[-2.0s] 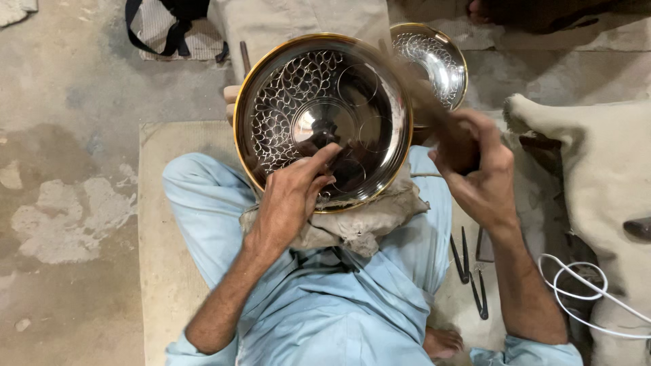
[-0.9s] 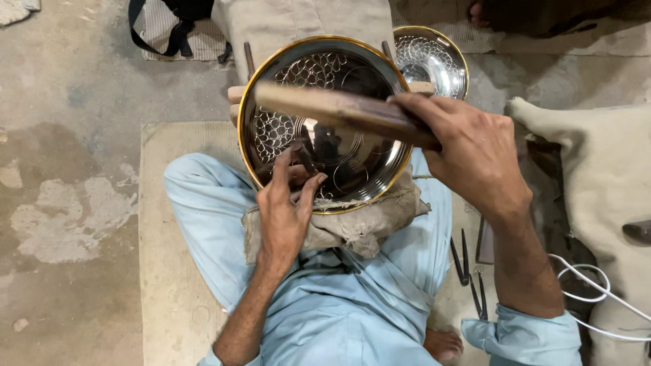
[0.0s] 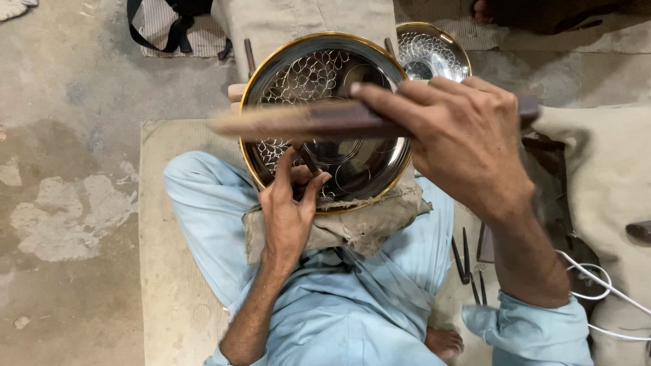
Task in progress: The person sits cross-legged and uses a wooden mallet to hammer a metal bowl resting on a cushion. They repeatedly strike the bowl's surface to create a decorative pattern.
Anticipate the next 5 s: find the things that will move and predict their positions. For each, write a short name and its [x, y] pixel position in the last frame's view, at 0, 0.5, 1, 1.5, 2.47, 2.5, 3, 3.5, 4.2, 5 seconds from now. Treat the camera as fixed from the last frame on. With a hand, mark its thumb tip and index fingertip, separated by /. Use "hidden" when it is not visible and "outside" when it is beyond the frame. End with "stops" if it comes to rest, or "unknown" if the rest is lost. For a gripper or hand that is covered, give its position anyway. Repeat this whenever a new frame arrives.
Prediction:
long wooden mallet stick: [374, 118] [399, 125] [410, 133] [412, 139] [353, 105] [349, 105] [385, 118] [407, 117] [412, 124] [349, 97]
small dark metal chisel: [309, 161] [320, 158] [333, 160] [340, 163] [271, 169] [271, 169] [274, 170] [277, 167] [281, 165] [283, 168]
left hand: [325, 176]/[298, 141] [327, 179]/[313, 143] [328, 178]/[327, 146] [336, 185]/[340, 147] [291, 179]/[260, 151] [291, 179]/[261, 151] [293, 180]/[264, 156] [294, 179]/[267, 150] [298, 181]/[271, 152] [302, 181]/[273, 152]
right hand: [394, 116]/[364, 86] [433, 124]/[402, 100] [442, 142]/[429, 118] [453, 165]/[441, 135] [395, 139]/[383, 85] [390, 138]/[379, 84] [376, 121]/[337, 99] [389, 121]/[352, 101] [407, 127]/[367, 102] [387, 123]/[363, 69]

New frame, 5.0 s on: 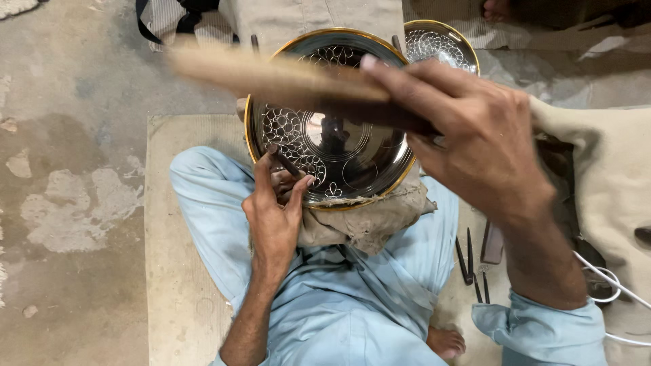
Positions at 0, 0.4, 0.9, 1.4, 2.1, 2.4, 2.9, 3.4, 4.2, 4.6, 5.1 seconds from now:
long wooden mallet stick: [356, 94] [420, 117] [429, 142] [439, 158] [424, 125] [430, 130] [409, 104] [390, 84] [470, 190] [477, 223] [439, 222]
small dark metal chisel: [288, 166] [302, 158] [327, 161] [319, 159] [301, 162] [303, 162] [300, 164] [311, 161] [360, 165] [370, 186] [364, 187]
left hand: [307, 178]/[279, 149] [313, 179]/[293, 145] [324, 181]/[325, 141] [320, 182]/[316, 144] [312, 181]/[293, 148] [315, 182]/[296, 152] [319, 181]/[292, 150] [323, 180]/[307, 150] [341, 187]/[362, 151] [342, 193]/[378, 172] [330, 194]/[376, 169]
right hand: [393, 121]/[370, 66] [424, 121]/[390, 95] [450, 162]/[436, 125] [452, 174]/[437, 137] [421, 128]/[391, 109] [437, 130]/[395, 107] [419, 125]/[397, 79] [426, 121]/[419, 72] [450, 210]/[461, 169] [449, 231]/[460, 218] [430, 260]/[454, 222]

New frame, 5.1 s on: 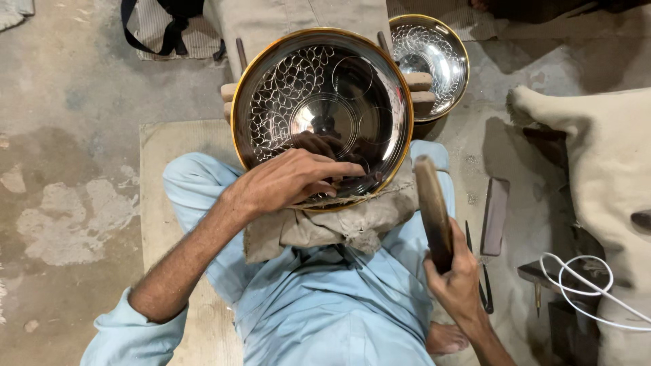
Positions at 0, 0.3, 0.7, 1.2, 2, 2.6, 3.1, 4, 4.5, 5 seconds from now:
long wooden mallet stick: [434, 216] [453, 228] [403, 240] [409, 236] [431, 224] [462, 133] [479, 150] [432, 205] [415, 211] [418, 203]
small dark metal chisel: [355, 184] [361, 190] [359, 198] [357, 193] [336, 161] [338, 155] [352, 166] [362, 188] [361, 191] [352, 185]
left hand: [322, 193]/[366, 166] [331, 191]/[368, 176] [330, 187]/[368, 183] [326, 186]/[364, 180] [328, 180]/[344, 145] [329, 179]/[335, 138] [333, 185]/[353, 152] [319, 180]/[366, 171] [315, 181]/[367, 176] [326, 183]/[360, 167]
right hand: [428, 255]/[450, 215] [412, 262]/[438, 236] [393, 281]/[414, 254] [396, 277]/[416, 249] [416, 264]/[441, 231] [456, 187]/[485, 144] [446, 195]/[466, 160] [425, 235]/[441, 217] [422, 241]/[431, 220] [424, 239]/[434, 213]

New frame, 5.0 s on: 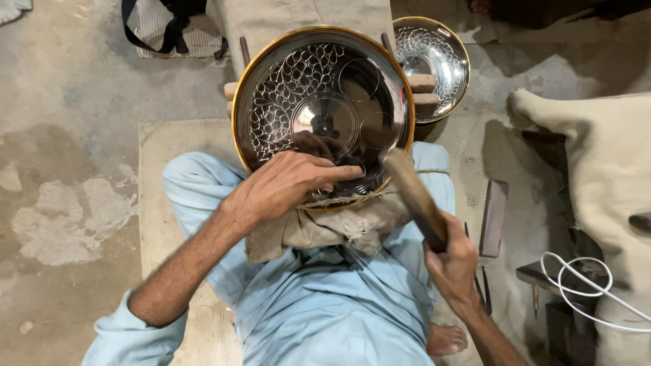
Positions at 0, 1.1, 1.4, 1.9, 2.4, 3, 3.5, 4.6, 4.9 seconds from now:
long wooden mallet stick: [418, 203] [422, 190] [421, 131] [391, 101] [402, 106] [442, 69] [445, 112] [462, 187] [504, 218]
small dark metal chisel: [353, 184] [322, 145] [300, 151] [303, 152] [315, 148] [313, 147] [329, 146] [356, 168] [358, 184]
left hand: [328, 182]/[362, 166] [311, 171]/[319, 132] [314, 172]/[294, 134] [315, 172]/[297, 138] [320, 174]/[307, 135] [324, 170]/[309, 131] [325, 170]/[324, 130] [327, 185]/[360, 151] [330, 181]/[367, 167]
right hand: [424, 239]/[434, 213] [442, 229]/[449, 198] [454, 172]/[461, 127] [422, 105]/[414, 59] [447, 140]/[435, 88] [449, 127]/[451, 84] [451, 147]/[462, 100] [450, 196]/[464, 168] [448, 205]/[467, 195]

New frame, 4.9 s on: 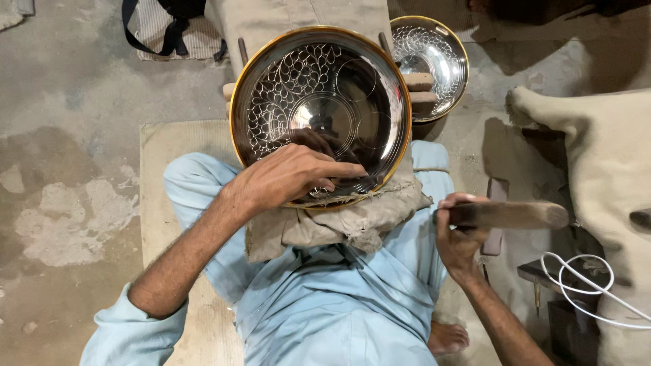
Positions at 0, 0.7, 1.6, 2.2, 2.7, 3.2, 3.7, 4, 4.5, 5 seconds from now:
long wooden mallet stick: [500, 215] [420, 196] [411, 175] [454, 179] [425, 121] [389, 113] [396, 123] [422, 122] [441, 176] [415, 175]
small dark metal chisel: [355, 183] [362, 189] [345, 166] [345, 161] [316, 143] [314, 141] [324, 144] [338, 149] [353, 161] [351, 166]
left hand: [327, 180]/[364, 165] [320, 176]/[368, 175] [319, 180]/[353, 151] [307, 178]/[342, 145] [319, 166]/[313, 125] [319, 164]/[309, 127] [323, 167]/[321, 128] [329, 171]/[340, 133] [330, 178]/[356, 144] [326, 175]/[362, 153]
right hand: [445, 202]/[464, 192] [440, 203]/[438, 192] [438, 195]/[439, 178] [441, 187]/[455, 164] [442, 160]/[459, 117] [440, 123]/[420, 88] [448, 139]/[434, 110] [453, 161]/[455, 130] [438, 193]/[451, 175] [442, 200]/[443, 179]

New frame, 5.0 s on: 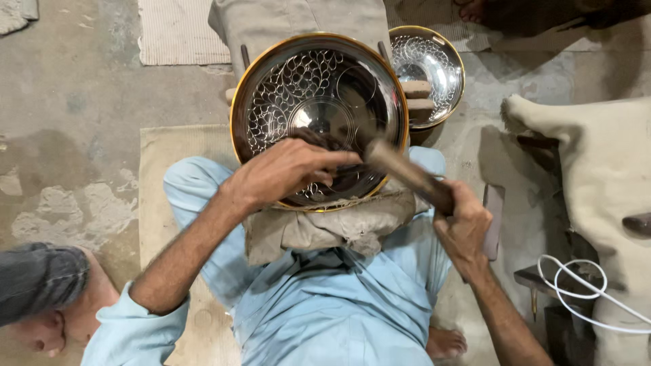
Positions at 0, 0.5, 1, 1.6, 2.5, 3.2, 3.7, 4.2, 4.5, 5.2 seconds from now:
long wooden mallet stick: [414, 178] [454, 189] [413, 178] [440, 146] [401, 83] [400, 88] [400, 84] [420, 100] [408, 129] [429, 145]
small dark metal chisel: [351, 169] [355, 175] [353, 169] [341, 155] [300, 144] [300, 139] [301, 133] [320, 131] [333, 142] [358, 158]
left hand: [326, 177]/[362, 156] [327, 175]/[365, 163] [324, 170]/[364, 153] [322, 173]/[342, 139] [315, 165]/[294, 129] [314, 158]/[292, 122] [313, 152]/[292, 116] [318, 157]/[314, 117] [326, 164]/[336, 126] [332, 172]/[360, 147]
right hand: [441, 202]/[442, 182] [438, 198]/[449, 180] [440, 193]/[440, 179] [452, 175]/[460, 153] [450, 116]/[451, 65] [455, 98]/[427, 56] [433, 101]/[413, 62] [449, 135]/[441, 89] [458, 157]/[441, 114] [441, 186]/[457, 157]

